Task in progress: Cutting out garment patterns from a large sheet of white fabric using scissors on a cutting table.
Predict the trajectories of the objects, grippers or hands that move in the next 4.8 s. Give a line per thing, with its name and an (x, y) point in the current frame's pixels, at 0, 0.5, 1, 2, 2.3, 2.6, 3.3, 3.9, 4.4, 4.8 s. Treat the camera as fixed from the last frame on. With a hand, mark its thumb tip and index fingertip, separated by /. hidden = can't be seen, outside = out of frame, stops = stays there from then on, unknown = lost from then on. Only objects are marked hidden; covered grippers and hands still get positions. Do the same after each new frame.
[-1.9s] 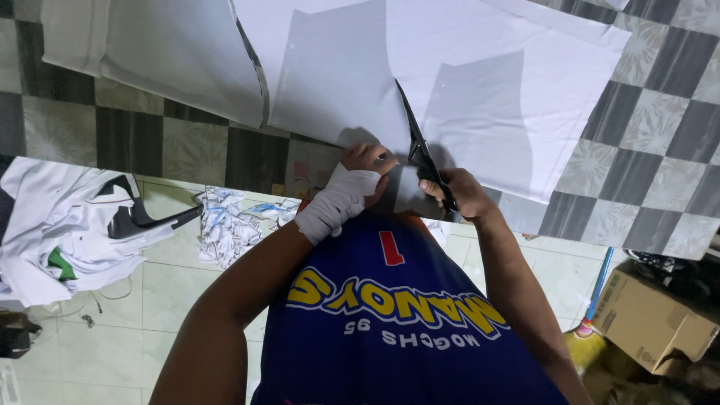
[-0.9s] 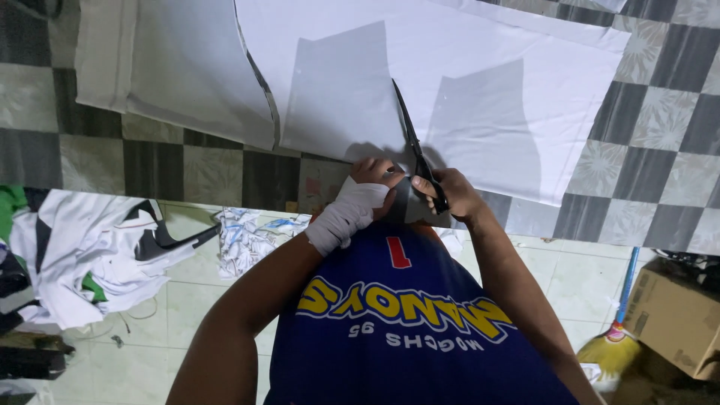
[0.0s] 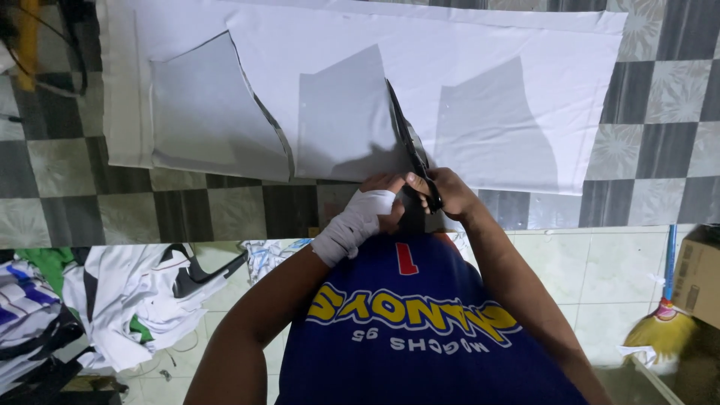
black tailor's scissors: (413, 151) (402, 138) (397, 125) (420, 82) (445, 47) (442, 27) (435, 6) (430, 13) (423, 18) (424, 24)
left hand: (402, 203)/(410, 183) (396, 211)/(391, 209) (394, 211)/(392, 208) (405, 198)/(398, 203) (419, 191)/(410, 192) (421, 195)/(416, 187) (421, 191)/(415, 189) stops
right hand: (405, 174)/(417, 193) (393, 158)/(405, 181) (387, 147)/(400, 169) (427, 106)/(450, 117) (464, 72)/(489, 63) (476, 42)/(488, 28) (472, 10)/(470, 1) (471, 19)/outside (465, 22)/(465, 5) (464, 31)/(469, 17)

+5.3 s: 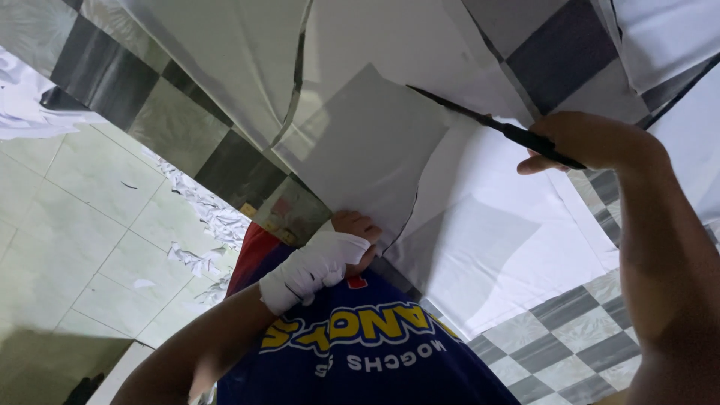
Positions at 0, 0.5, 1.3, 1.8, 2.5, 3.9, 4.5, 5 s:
black tailor's scissors: (501, 127) (490, 123) (483, 115) (478, 113) (476, 115) (438, 144) (432, 145) (432, 148)
left hand: (374, 251)/(374, 238) (374, 252)/(370, 244) (372, 252)/(370, 242) (372, 251)/(368, 242) (372, 251)/(369, 243) (376, 241)/(368, 232) (383, 239)/(372, 229) (367, 244)/(356, 238)
right hand: (518, 176)/(552, 168) (508, 171)/(533, 165) (502, 162)/(534, 154) (496, 161)/(525, 150) (498, 162)/(521, 155) (436, 188)/(454, 193) (426, 189)/(450, 193) (427, 185)/(455, 199)

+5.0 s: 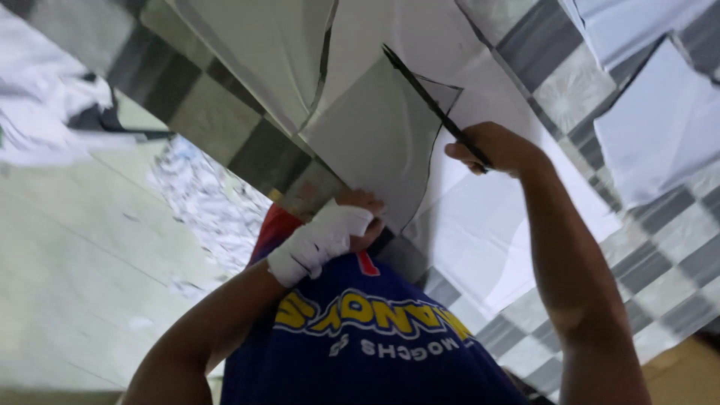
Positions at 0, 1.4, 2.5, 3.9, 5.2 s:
black tailor's scissors: (443, 117) (249, 182) (250, 178) (247, 174) (252, 173)
left hand: (387, 221)/(375, 220) (291, 128)/(292, 122) (296, 133)/(294, 131) (303, 143)/(294, 134) (297, 131)/(293, 130)
right hand: (442, 151)/(467, 162) (213, 194)/(209, 212) (216, 187)/(211, 206) (212, 181)/(204, 203) (215, 180)/(209, 203)

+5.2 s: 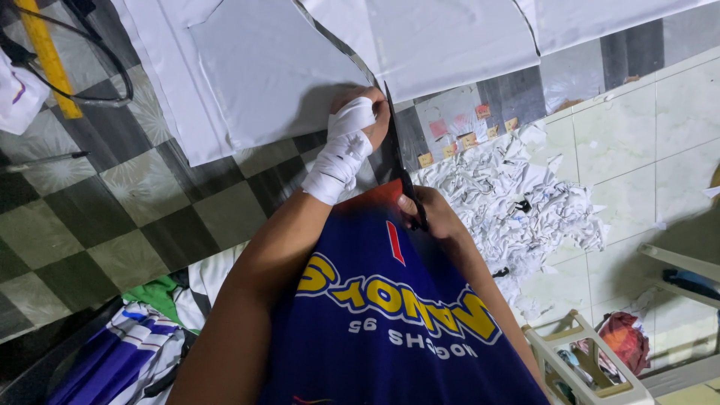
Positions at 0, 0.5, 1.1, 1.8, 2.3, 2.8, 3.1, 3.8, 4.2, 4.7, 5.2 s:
black tailor's scissors: (401, 163) (400, 156) (397, 140) (394, 116) (393, 108) (391, 92) (389, 77) (384, 61) (385, 57) (389, 69) (584, 116)
left hand: (384, 104)/(382, 108) (384, 103)/(382, 108) (384, 104)/(382, 108) (382, 95)/(380, 101) (386, 100)/(382, 106) (385, 103)/(380, 110) (382, 92)/(381, 103) (388, 102)/(379, 112) (384, 99)/(380, 108) (389, 106)/(381, 108) (421, 101)/(423, 101)
right hand: (392, 194)/(405, 213) (389, 189)/(404, 207) (389, 171)/(403, 194) (385, 146)/(399, 174) (386, 139)/(401, 163) (380, 129)/(399, 154) (378, 114)/(397, 140) (373, 91)/(394, 125) (376, 90)/(395, 119) (379, 93)/(396, 116) (563, 132)/(558, 134)

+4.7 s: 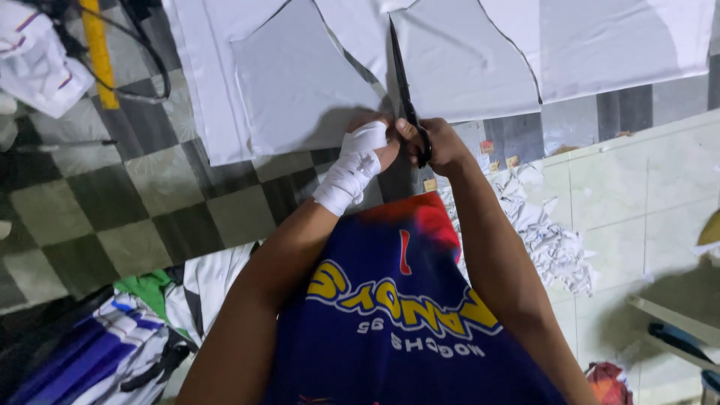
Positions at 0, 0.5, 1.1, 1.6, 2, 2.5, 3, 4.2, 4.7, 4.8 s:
black tailor's scissors: (406, 99) (575, 162) (696, 75) (675, 101) stops
pale grey fabric sleeve piece: (464, 63) (464, 63) (464, 63) (468, 68) (469, 127) (343, 136) (304, 70) (303, 104) (315, 108) (314, 108)
pale grey fabric sleeve piece: (298, 87) (298, 87) (298, 87) (298, 87) (298, 87) (298, 87) (298, 87) (311, 100) (322, 104) (321, 105)
left hand: (402, 132)/(394, 133) (432, 131)/(433, 131) (402, 140)/(392, 142) (402, 137)/(400, 142) (396, 175)/(385, 157) (243, 100)/(245, 95) (259, 118)/(256, 109) (255, 172)/(251, 159) (273, 171)/(268, 167) (271, 170)/(266, 159)
right hand: (394, 120)/(407, 142) (557, 174)/(553, 176) (649, 117)/(659, 112) (532, 112)/(535, 112) (558, 149)/(561, 139) (475, 80)/(474, 72) (391, 124)/(393, 118) (391, 156)/(402, 151) (403, 155)/(413, 154) (402, 155)/(410, 155)

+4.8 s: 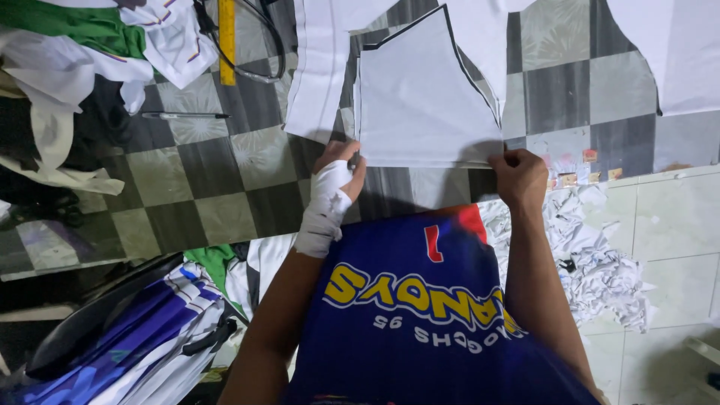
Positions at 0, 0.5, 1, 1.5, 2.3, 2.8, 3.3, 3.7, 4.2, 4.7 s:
pale grey fabric sleeve piece: (423, 101) (419, 105) (415, 112) (413, 118) (410, 127) (432, 184) (465, 70) (480, 77) outside outside
pale grey fabric sleeve piece: (424, 99) (421, 103) (417, 110) (415, 116) (412, 125) (432, 178) (466, 66) (480, 74) outside outside
left hand: (363, 159)/(360, 148) (356, 167)/(356, 165) (353, 172)/(353, 172) (352, 178)/(351, 177) (350, 181)/(347, 184) (324, 153)/(335, 156) (349, 106)/(352, 94) (365, 98)/(367, 99) outside outside
right hand: (493, 157)/(500, 158) (491, 165)/(498, 163) (488, 171)/(494, 171) (486, 179)/(495, 173) (488, 187)/(489, 180) (616, 162)/(594, 151) (599, 38)/(607, 23) (632, 43)/(639, 29) outside outside

